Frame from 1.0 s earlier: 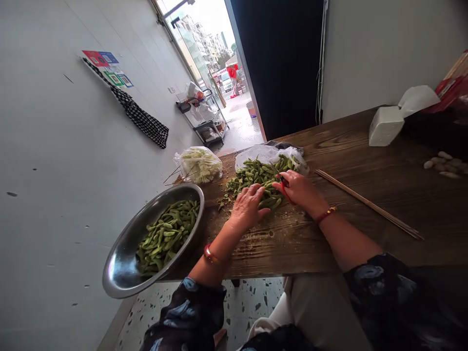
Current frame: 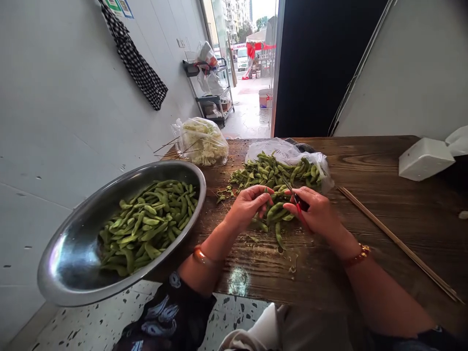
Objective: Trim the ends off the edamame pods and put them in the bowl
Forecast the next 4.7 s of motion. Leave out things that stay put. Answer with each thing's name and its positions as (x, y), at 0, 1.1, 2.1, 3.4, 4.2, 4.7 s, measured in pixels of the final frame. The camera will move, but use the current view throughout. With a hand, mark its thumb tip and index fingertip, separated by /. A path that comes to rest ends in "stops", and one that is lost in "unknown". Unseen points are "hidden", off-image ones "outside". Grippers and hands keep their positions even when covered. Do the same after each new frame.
red-handled scissors: (295, 201) (288, 209) (292, 208) (296, 201) (291, 208) (290, 207)
left hand: (274, 194)/(275, 194) (284, 205)/(283, 210) (277, 200)/(276, 199) (270, 203)/(268, 201) (284, 202)/(278, 205) (282, 204)/(278, 208)
right hand: (284, 207)/(285, 195) (278, 214)/(280, 208) (277, 213)/(283, 203) (284, 205)/(286, 194) (279, 213)/(281, 199) (279, 211)/(282, 205)

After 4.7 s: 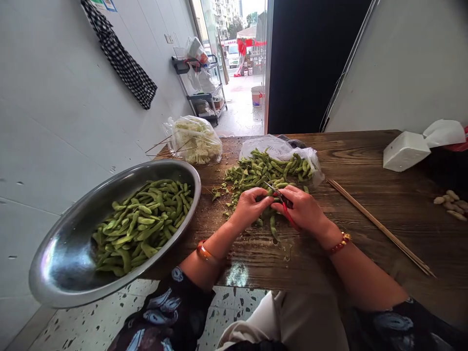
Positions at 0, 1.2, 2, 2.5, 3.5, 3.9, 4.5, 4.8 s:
green edamame pod: (269, 194) (269, 194) (261, 186) (268, 189) hidden hidden hidden hidden
green edamame pod: hidden hidden hidden hidden (258, 199) (267, 190) (266, 195) (267, 197)
left hand: (274, 198)/(270, 202) (269, 198)/(262, 204) (261, 185)/(256, 185) (267, 188)/(264, 190) (260, 204)/(256, 204) (266, 191)/(267, 188) (276, 198)/(271, 199) (280, 203)/(277, 202)

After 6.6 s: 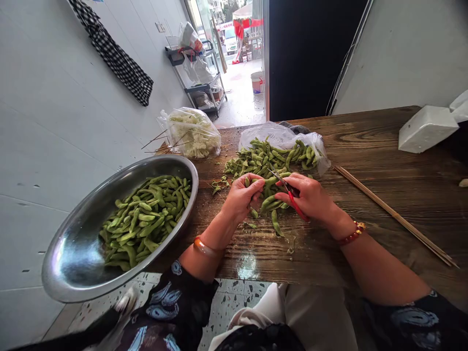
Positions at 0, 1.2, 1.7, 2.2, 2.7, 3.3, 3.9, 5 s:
green edamame pod: hidden (266, 197) (266, 180) (271, 187) (268, 186) (261, 177) (269, 182) (267, 181)
left hand: (267, 181)/(262, 183) (275, 202)/(270, 202) (273, 184)/(270, 186) (280, 189)/(275, 191) (276, 189)/(272, 191) (260, 178)/(253, 178) (268, 183)/(262, 184) (266, 181)/(261, 183)
right hand: (275, 198)/(277, 188) (281, 187)/(282, 179) (275, 195)/(279, 183) (272, 201)/(276, 188) (274, 199)/(279, 195) (274, 198)/(278, 186) (274, 195)/(281, 191) (273, 195)/(277, 190)

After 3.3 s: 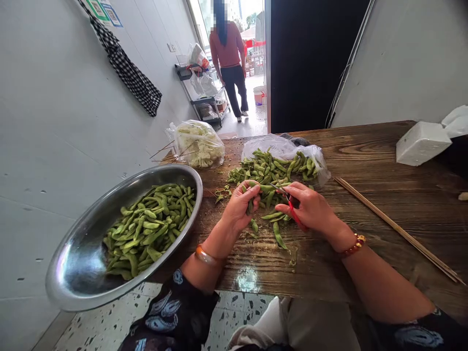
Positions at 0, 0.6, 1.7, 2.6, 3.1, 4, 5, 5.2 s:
red-handled scissors: (290, 202) (291, 202) (290, 204) (285, 209) (300, 221) (339, 259) (321, 281) (324, 282)
green edamame pod: (265, 187) (272, 192) (270, 191) (264, 200) (275, 206) hidden hidden hidden
left hand: (263, 188)/(256, 188) (271, 193)/(265, 194) (269, 191)/(264, 193) (263, 196)/(261, 199) (274, 207)/(271, 207) (258, 186)/(255, 191) (323, 272)/(314, 259) (332, 279)/(314, 274)
right hand: (276, 208)/(281, 196) (277, 205)/(284, 201) (276, 205)/(279, 200) (267, 209)/(274, 200) (278, 215)/(288, 214) (325, 236)/(315, 237) (317, 294)/(315, 271) (319, 293)/(323, 274)

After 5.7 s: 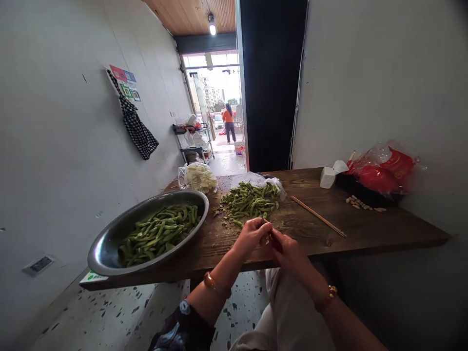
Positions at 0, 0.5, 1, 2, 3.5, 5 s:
red-handled scissors: (271, 238) (275, 237) (275, 229) hidden (279, 226) (280, 221)
left hand: (274, 224)/(270, 233) (268, 215)/(267, 222) (267, 213)/(265, 215) (267, 205)/(268, 206) (271, 212)/(271, 215) (264, 203)/(262, 205)
right hand: (272, 246)/(267, 228) (273, 242)/(272, 229) (276, 237)/(277, 226) unknown

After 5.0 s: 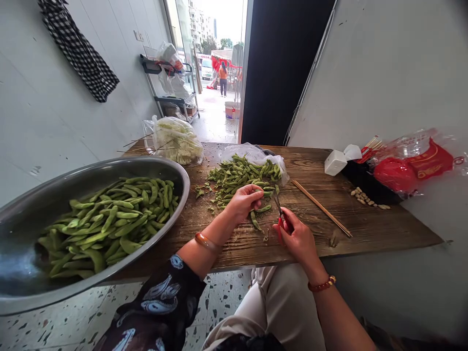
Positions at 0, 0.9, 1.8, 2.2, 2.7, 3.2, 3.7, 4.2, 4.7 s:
green edamame pod: (266, 194) (274, 202) (268, 201) (268, 202) (270, 203) hidden hidden hidden hidden
left hand: (267, 194)/(262, 193) (275, 203)/(273, 203) (273, 198)/(267, 202) (273, 198)/(267, 203) (274, 201)/(268, 203) (267, 207)/(265, 208) (261, 196)/(261, 199) (264, 194)/(260, 192) (259, 193)/(259, 196)

